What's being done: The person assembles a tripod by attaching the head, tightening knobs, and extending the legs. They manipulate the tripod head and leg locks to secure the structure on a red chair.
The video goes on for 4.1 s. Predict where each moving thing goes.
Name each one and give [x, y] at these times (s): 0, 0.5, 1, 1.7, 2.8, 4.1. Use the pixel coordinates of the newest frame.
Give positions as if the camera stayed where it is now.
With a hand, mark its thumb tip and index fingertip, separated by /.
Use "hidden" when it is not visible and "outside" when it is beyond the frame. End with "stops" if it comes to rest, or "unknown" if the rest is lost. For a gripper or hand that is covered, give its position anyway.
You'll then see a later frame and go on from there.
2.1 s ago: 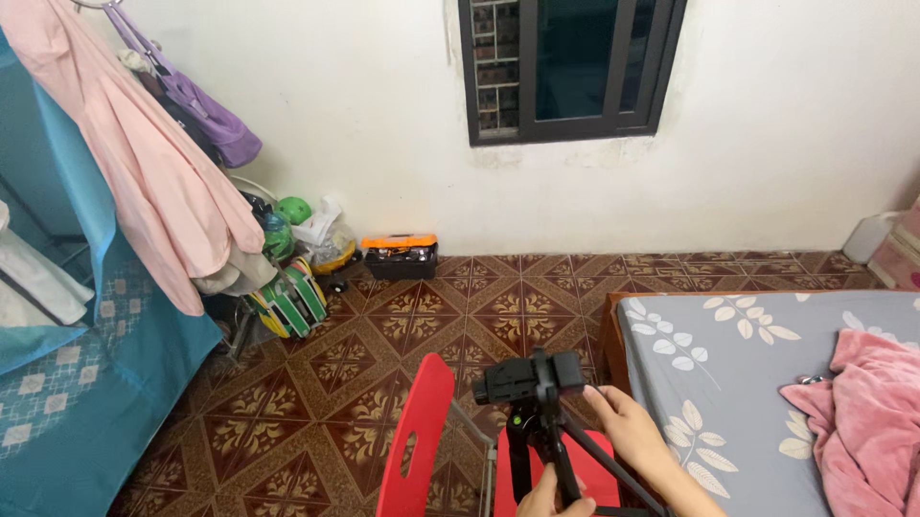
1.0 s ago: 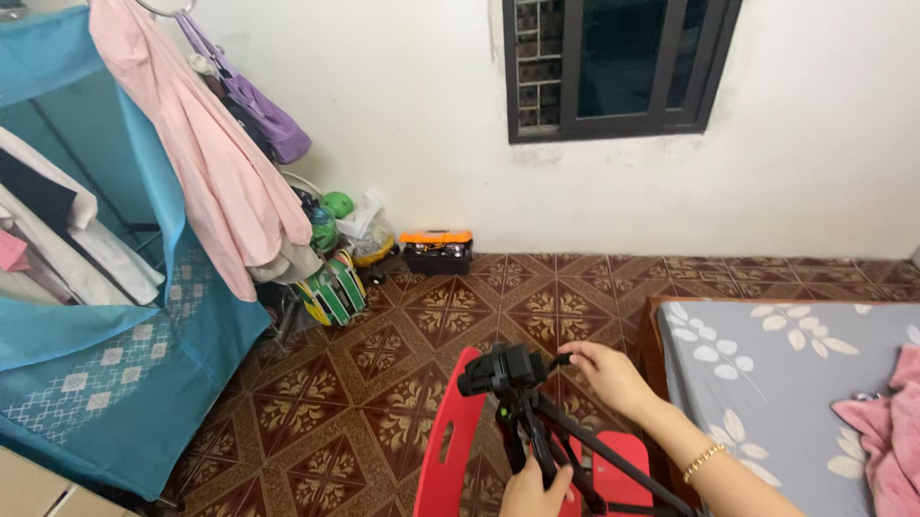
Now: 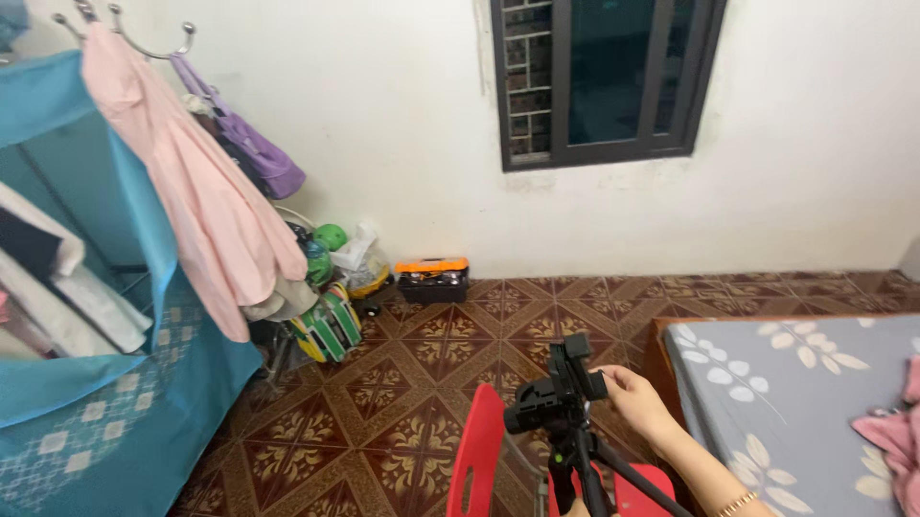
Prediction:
black camera tripod: [572, 448] [586, 456] [603, 469] [589, 450] [597, 456] [596, 465]
right hand: [597, 376]/[588, 377] [627, 421]/[630, 435] [651, 412]/[648, 426] [638, 389]/[649, 414] [652, 417]/[644, 440] [650, 439]/[640, 460]

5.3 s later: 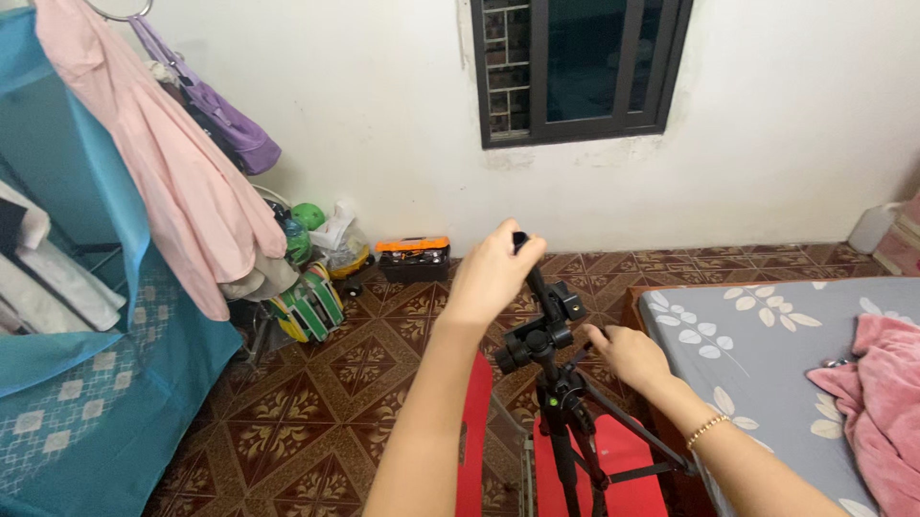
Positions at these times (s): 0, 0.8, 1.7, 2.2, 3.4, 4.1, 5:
black camera tripod: [565, 391] [562, 394] [520, 391] [531, 393] [549, 389] [578, 396] [595, 401]
left hand: [539, 241]/[517, 260] [561, 324]/[537, 331] [558, 467]/[548, 427] [562, 432]/[561, 422] [571, 400]/[523, 359] [603, 427]/[566, 357] [606, 436]/[577, 363]
right hand: [588, 334]/[603, 344] [593, 338]/[592, 364] [570, 363]/[576, 391] [580, 367]/[589, 394] [594, 363]/[597, 390] [576, 392]/[574, 376] [600, 403]/[615, 392]

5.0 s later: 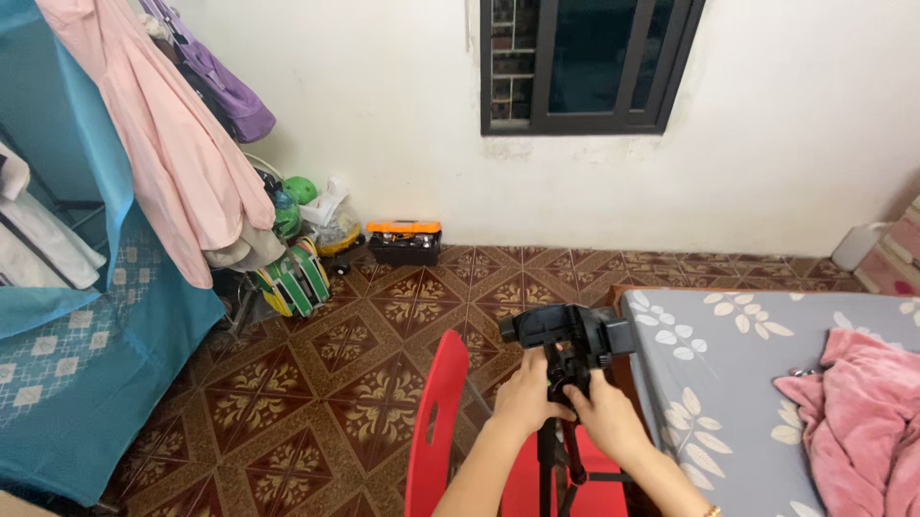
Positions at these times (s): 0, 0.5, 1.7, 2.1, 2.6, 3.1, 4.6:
black camera tripod: [563, 385] [563, 373] [552, 365] [546, 364] [545, 367] [542, 365] [565, 378]
left hand: [570, 419]/[549, 348] [571, 403]/[517, 335] [561, 410]/[553, 413] [556, 411]/[553, 408] [555, 410]/[552, 414] [553, 409]/[552, 411] [567, 417]/[568, 418]
right hand: [568, 387]/[584, 378] [586, 406]/[609, 353] [553, 245]/[562, 243] [537, 250]/[547, 252] [558, 261]/[546, 254] [525, 245]/[553, 263] [594, 411]/[601, 397]

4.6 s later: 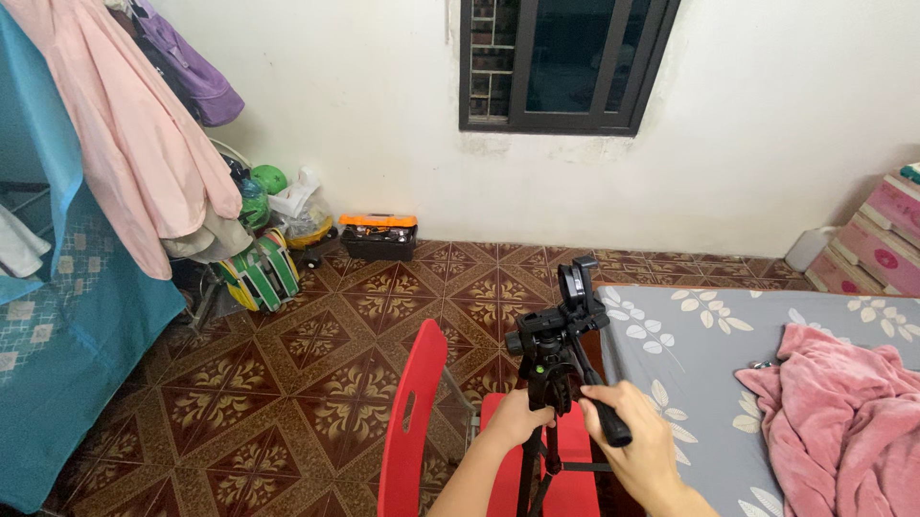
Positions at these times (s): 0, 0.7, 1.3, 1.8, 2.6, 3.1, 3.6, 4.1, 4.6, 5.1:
black camera tripod: [552, 373] [556, 374] [554, 370] [552, 372] [550, 365] [542, 363] [508, 361] [522, 355] [527, 353] [532, 361]
left hand: [551, 413]/[552, 414] [553, 413]/[552, 414] [553, 409]/[552, 409] [551, 406]/[548, 408] [590, 372]/[586, 411] [566, 357]/[578, 384] [520, 337]/[521, 362] [498, 269]/[520, 303] [545, 271]/[534, 259] [543, 277]/[525, 275]
right hand: [584, 406]/[591, 392] [582, 471]/[586, 404] [586, 438]/[601, 402] [584, 437]/[595, 418] [587, 405]/[582, 400] [609, 359]/[595, 343] [538, 304]/[529, 298] [558, 316]/[549, 308] [566, 315]/[558, 310] [585, 334]/[579, 329]

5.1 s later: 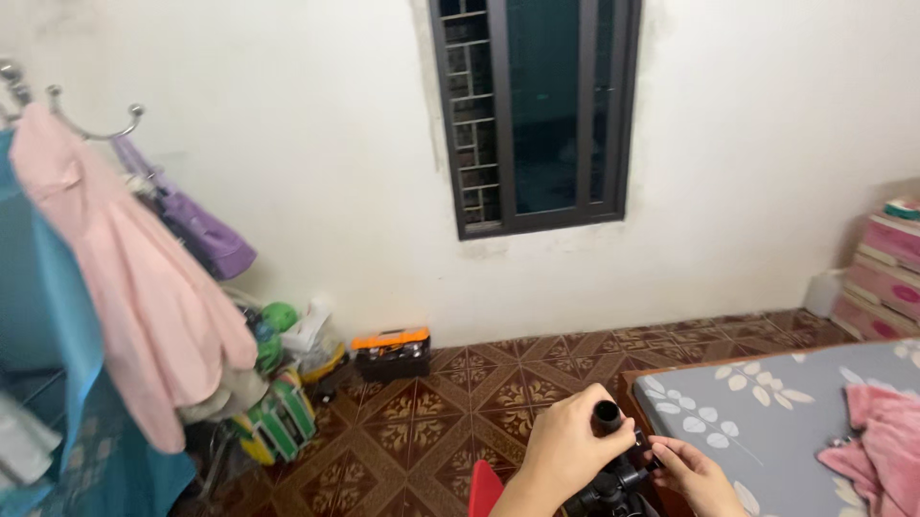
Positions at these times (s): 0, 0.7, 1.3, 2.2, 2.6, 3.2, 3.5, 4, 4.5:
black camera tripod: [621, 503] outside outside outside outside outside outside outside outside
left hand: [631, 422]/[607, 418] [630, 439]/[612, 437] [631, 437]/[611, 439] [617, 424]/[595, 427] [607, 418]/[587, 425] [597, 412]/[578, 421] [594, 413]/[577, 422] [583, 411]/[565, 421] [606, 423]/[586, 432]
right hand: [659, 448]/[648, 440] [669, 483]/[656, 496] [650, 469]/[658, 461] [663, 485]/[658, 497] [653, 455]/[649, 480] [656, 488]/[663, 497] [635, 463]/[636, 470] [651, 488]/[649, 495] [647, 452]/[640, 472]

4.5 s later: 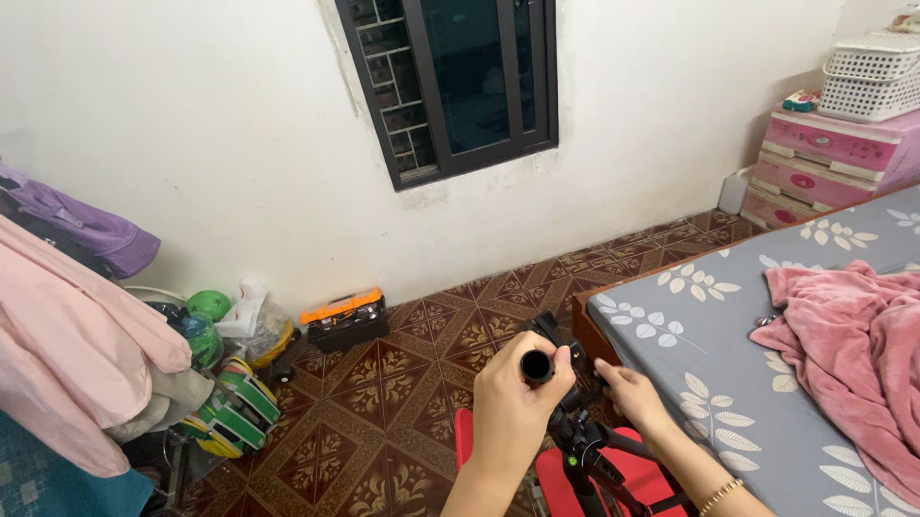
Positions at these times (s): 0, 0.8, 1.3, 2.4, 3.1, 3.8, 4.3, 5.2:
black camera tripod: [582, 448] [589, 451] [591, 450] [607, 456] [604, 458] [611, 424] [625, 427] [613, 420]
left hand: [568, 352]/[548, 365] [584, 341]/[563, 353] [601, 375]/[576, 378] outside [605, 470]/[563, 435] [621, 429]/[593, 403] [623, 411]/[584, 388] [628, 406]/[565, 381]
right hand: [601, 365]/[596, 384] [592, 376]/[600, 372] [615, 399]/[611, 405] [670, 427]/[656, 427] [640, 456]/[636, 463] [646, 447]/[644, 465] [701, 481]/[679, 408] [559, 285]/[583, 278]

